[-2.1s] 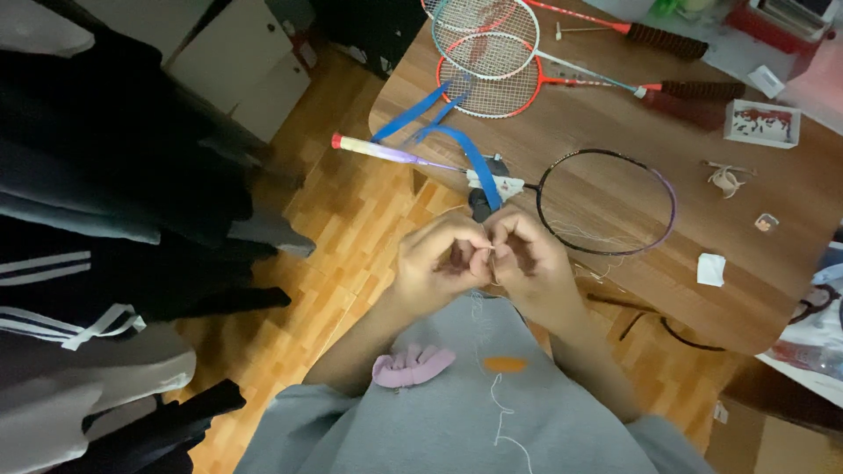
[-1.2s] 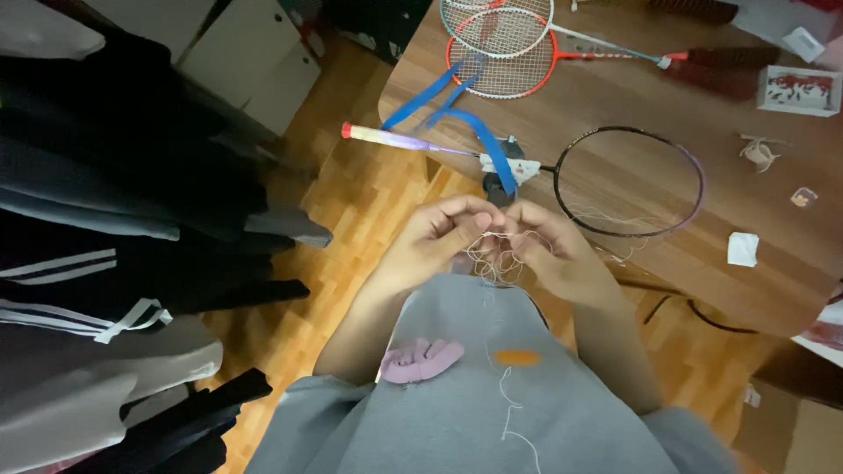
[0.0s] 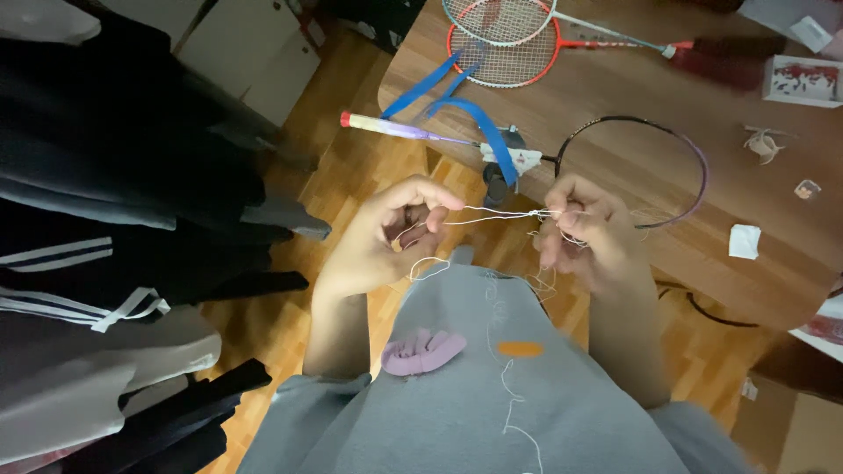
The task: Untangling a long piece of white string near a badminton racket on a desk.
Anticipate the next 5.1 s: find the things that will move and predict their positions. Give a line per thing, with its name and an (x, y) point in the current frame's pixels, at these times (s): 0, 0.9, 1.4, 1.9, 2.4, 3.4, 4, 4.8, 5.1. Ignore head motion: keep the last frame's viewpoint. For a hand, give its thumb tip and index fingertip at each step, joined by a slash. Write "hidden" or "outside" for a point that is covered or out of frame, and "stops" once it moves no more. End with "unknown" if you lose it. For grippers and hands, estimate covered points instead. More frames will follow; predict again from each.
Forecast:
long white string: (527, 216) (528, 237) (513, 245) (510, 221) (509, 190) (468, 187) (508, 226) (503, 227) (503, 221)
left hand: (442, 239)/(460, 203) (514, 242)/(510, 223) (515, 245)/(511, 229) (492, 234)/(492, 220) (438, 195)/(441, 189) (446, 169)/(453, 168) (494, 223)/(504, 219) (491, 211)/(497, 211) (487, 206)/(489, 206)
right hand: (565, 218)/(556, 215) (556, 223)/(534, 232) (526, 243)/(516, 239) (556, 232)/(550, 221) (683, 190)/(681, 175) (488, 288)/(468, 281) (528, 179)/(522, 194) (498, 245)/(508, 196) (507, 226)/(525, 224)

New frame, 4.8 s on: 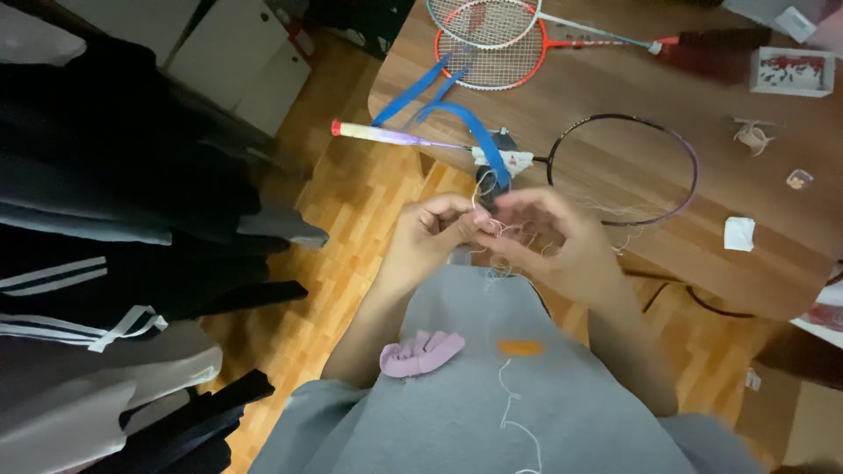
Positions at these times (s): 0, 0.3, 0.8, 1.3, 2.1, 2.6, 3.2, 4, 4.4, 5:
long white string: (495, 230) (495, 225) (500, 228) (502, 236) (522, 218) (543, 213) (535, 214) (443, 231) (377, 234) (342, 218)
left hand: (483, 215)/(488, 215) (479, 210)/(481, 210) (491, 208)/(491, 219) (488, 205)/(485, 221) (461, 190)/(464, 200) (459, 197)/(464, 205) (477, 196)/(499, 196) (331, 76)/(339, 71) (56, 228)/(46, 188) (82, 224)/(101, 198)
right hand: (491, 249)/(499, 200) (499, 230)/(518, 227) (505, 219)/(509, 226) (506, 204)/(486, 213) (611, 215)/(619, 223) (660, 205)/(666, 208) (555, 209)/(584, 224) (496, 301)/(469, 280) (462, 245)/(430, 245) (511, 228)/(494, 216)

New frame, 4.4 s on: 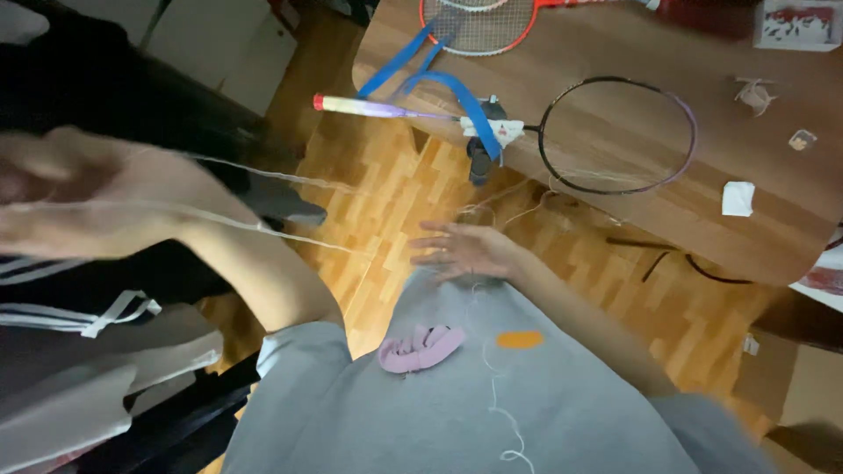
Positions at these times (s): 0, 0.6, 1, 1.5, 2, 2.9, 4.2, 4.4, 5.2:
long white string: (356, 217) (324, 202) (327, 190) (295, 162) (264, 134) (345, 238) (276, 236) (338, 195) (395, 185)
left hand: (1, 226)/outside (46, 221)/(67, 192) (142, 153)/(113, 130) unknown
right hand: (450, 225)/(418, 226) (501, 205)/(484, 193) (500, 234)/(480, 244) (518, 353)/(508, 348) (512, 325)/(512, 311) (337, 250)/(328, 225) (340, 280)/(323, 290) (360, 240)/(347, 251) (493, 232)/(469, 259)

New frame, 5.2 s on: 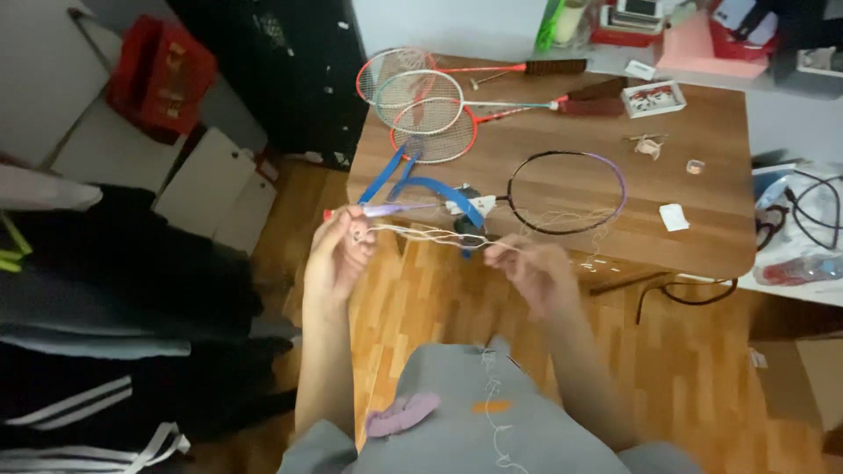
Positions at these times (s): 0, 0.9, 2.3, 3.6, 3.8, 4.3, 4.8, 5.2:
long white string: (441, 237) (473, 225) (474, 264) (462, 260) (446, 263) (451, 258) (504, 240) (524, 211)
left hand: (342, 213)/(360, 209) (319, 204)/(341, 191) (428, 236)/(415, 228) (460, 268)/(480, 234) (445, 263)/(489, 235) (465, 272)/(485, 221) (508, 259)/(529, 192) (527, 224)/(533, 161)
right hand: (530, 254)/(516, 281) (562, 250)/(553, 277) (488, 284)/(472, 291) (495, 286)/(488, 255) (478, 285)/(512, 228) (468, 291)/(481, 240) (502, 284)/(520, 223) (559, 224)/(558, 192)

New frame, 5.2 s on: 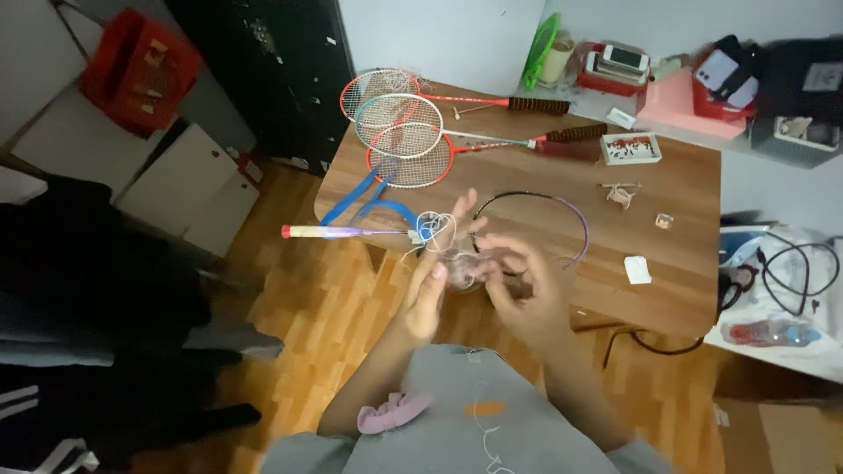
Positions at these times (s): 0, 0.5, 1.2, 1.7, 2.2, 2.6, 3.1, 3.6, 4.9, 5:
long white string: (448, 250) (471, 239) (488, 239) (471, 261) (470, 271) (463, 265) (453, 279) (442, 276) (462, 290) (460, 290)
left hand: (440, 266)/(460, 201) (462, 245)/(478, 192) (479, 248)/(480, 214) (410, 249)/(415, 215) (454, 290)/(417, 210) (450, 280)/(427, 220) (450, 286)/(434, 240) (429, 287)/(425, 272) (449, 310)/(462, 304) (447, 309)/(460, 304)
right hand: (487, 267)/(486, 235) (496, 268)/(496, 254) (534, 241)/(533, 239) (552, 244)/(538, 244) (531, 242)/(520, 244) (515, 251)/(507, 233) (455, 282)/(456, 262) (517, 230)/(514, 248) (518, 249)/(513, 216) (510, 252)/(509, 216)

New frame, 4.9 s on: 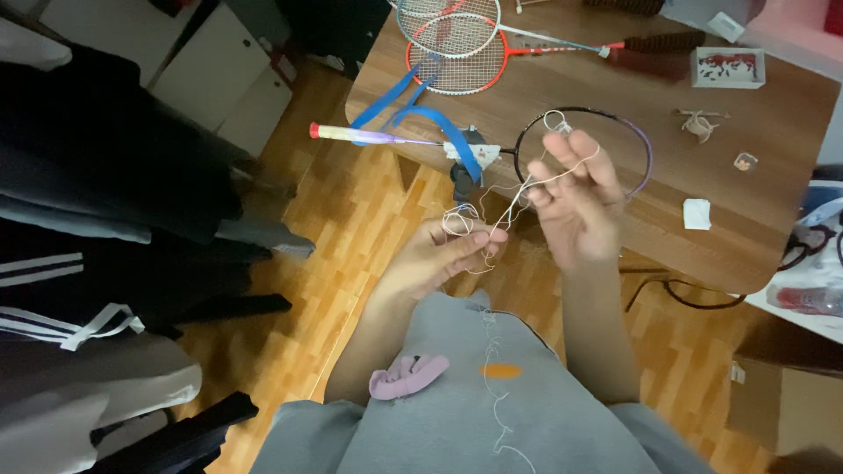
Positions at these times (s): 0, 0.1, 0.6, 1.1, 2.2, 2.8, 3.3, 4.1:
long white string: (501, 217) (499, 218) (513, 216) (498, 215) (489, 223) (507, 234) (537, 235) (520, 180)
left hand: (483, 239)/(498, 234) (481, 237)/(496, 233) (489, 234)/(496, 233) (503, 234)/(506, 219) (507, 261)/(499, 204) (500, 274)/(498, 211) (476, 287)/(489, 227) (429, 229)/(420, 237)
right hand: (576, 177)/(578, 134) (565, 178)/(574, 135) (595, 188)/(600, 147) (582, 166)/(581, 129) (522, 249)/(526, 198) (523, 248)/(523, 246) (566, 212)/(566, 214) (563, 181)/(560, 161)

